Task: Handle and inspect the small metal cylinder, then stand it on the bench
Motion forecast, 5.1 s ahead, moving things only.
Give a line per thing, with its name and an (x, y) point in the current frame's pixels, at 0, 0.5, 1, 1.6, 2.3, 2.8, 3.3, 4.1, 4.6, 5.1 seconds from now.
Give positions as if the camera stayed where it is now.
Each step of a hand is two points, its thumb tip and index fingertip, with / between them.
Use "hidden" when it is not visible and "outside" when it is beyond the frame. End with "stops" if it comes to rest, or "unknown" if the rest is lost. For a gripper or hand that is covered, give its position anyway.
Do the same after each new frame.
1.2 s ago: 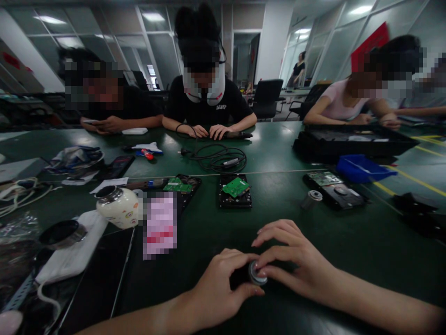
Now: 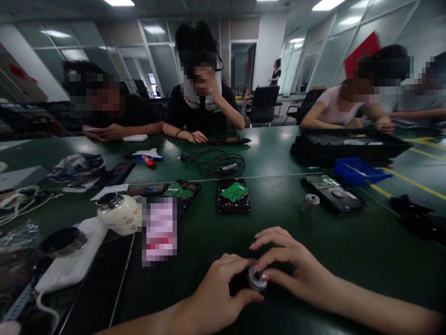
left hand: (264, 301)/(263, 276) (266, 302)/(262, 274) (264, 304)/(259, 278) (263, 306)/(265, 267) (263, 303)/(258, 283) (264, 302)/(261, 276) (264, 299)/(263, 279) (263, 301)/(263, 277) (263, 302)/(265, 271) (261, 302)/(266, 267)
right hand: (261, 275)/(255, 273) (261, 294)/(250, 270) (256, 280)/(255, 280) (278, 248)/(272, 240) (253, 285)/(252, 280) (258, 286)/(262, 277) (255, 284)/(260, 276) (259, 282)/(251, 271) (266, 262)/(261, 260) (279, 235)/(273, 223)

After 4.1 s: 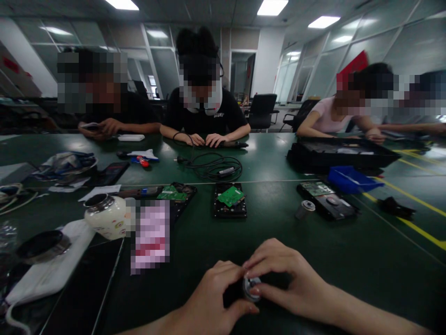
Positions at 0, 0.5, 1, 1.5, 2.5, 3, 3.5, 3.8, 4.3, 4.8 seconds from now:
left hand: (258, 313)/(259, 287) (258, 314)/(261, 280) (256, 314)/(262, 276) (258, 316)/(261, 281) (260, 315)/(260, 282) (257, 314)/(262, 276) (261, 314)/(260, 281) (260, 314)/(260, 281) (260, 315)/(262, 276) (259, 316)/(262, 275)
right hand: (255, 293)/(247, 281) (262, 272)/(258, 270) (275, 242)/(269, 229) (265, 275)/(264, 275) (258, 273)/(254, 276) (275, 244)/(269, 237) (256, 285)/(248, 285) (249, 290)/(258, 289) (266, 262)/(266, 262) (274, 243)/(269, 230)

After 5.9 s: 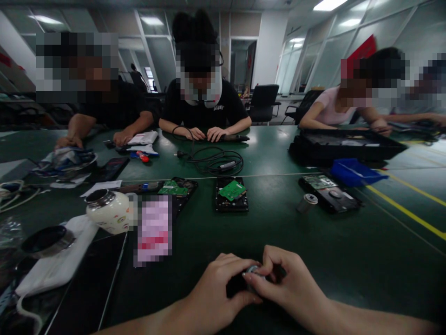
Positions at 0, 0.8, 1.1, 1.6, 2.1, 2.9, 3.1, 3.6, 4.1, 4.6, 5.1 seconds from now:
right hand: (248, 274)/(266, 283) (277, 243)/(271, 225) (276, 241)/(273, 238) (256, 283)/(252, 280) (247, 283)/(266, 280) (257, 275)/(255, 277) (268, 256)/(266, 260) (261, 278)/(256, 275) (280, 231)/(275, 229) (278, 239)/(271, 234) (262, 274)/(254, 278)

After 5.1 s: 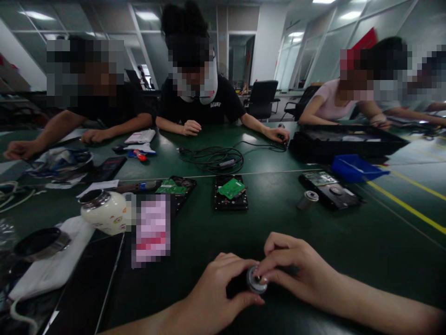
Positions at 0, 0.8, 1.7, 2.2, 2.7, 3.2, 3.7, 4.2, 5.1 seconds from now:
left hand: (266, 307)/(265, 273) (266, 308)/(266, 274) (264, 307)/(265, 268) (264, 306)/(265, 268) (265, 307)/(266, 271) (264, 306)/(264, 275) (259, 299)/(254, 255) (257, 278)/(263, 271) (258, 263)/(260, 262)
right hand: (262, 274)/(254, 279) (267, 274)/(258, 275) (278, 234)/(272, 234) (278, 243)/(269, 230) (273, 268)/(265, 264) (265, 280)/(254, 277) (279, 269)/(261, 249) (258, 302)/(250, 273) (254, 300)/(251, 274)

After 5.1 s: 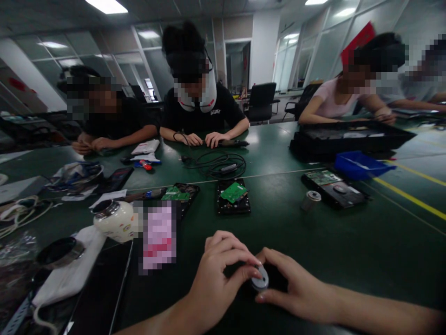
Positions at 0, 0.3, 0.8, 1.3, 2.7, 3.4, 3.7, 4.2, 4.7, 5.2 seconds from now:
left hand: (260, 265)/(262, 264) (264, 279)/(268, 275) (260, 281)/(268, 264) (255, 267)/(255, 268) (259, 290)/(264, 253) (234, 246)/(238, 236) (258, 273)/(257, 263) (257, 277)/(263, 268) (254, 275)/(269, 267) (229, 235)/(230, 231)

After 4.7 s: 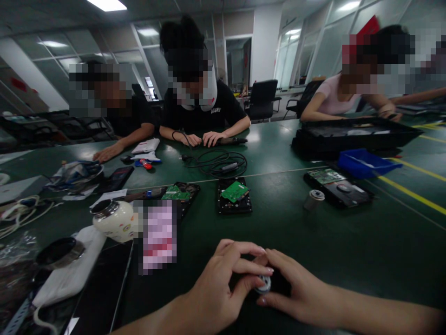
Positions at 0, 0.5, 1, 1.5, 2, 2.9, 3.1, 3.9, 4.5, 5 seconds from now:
left hand: (256, 277)/(272, 270) (230, 236)/(230, 231) (258, 275)/(257, 272) (265, 283)/(251, 276) (233, 242)/(231, 236) (257, 283)/(271, 273) (265, 288)/(263, 263) (233, 238)/(230, 219) (256, 281)/(264, 270) (251, 280)/(267, 270)

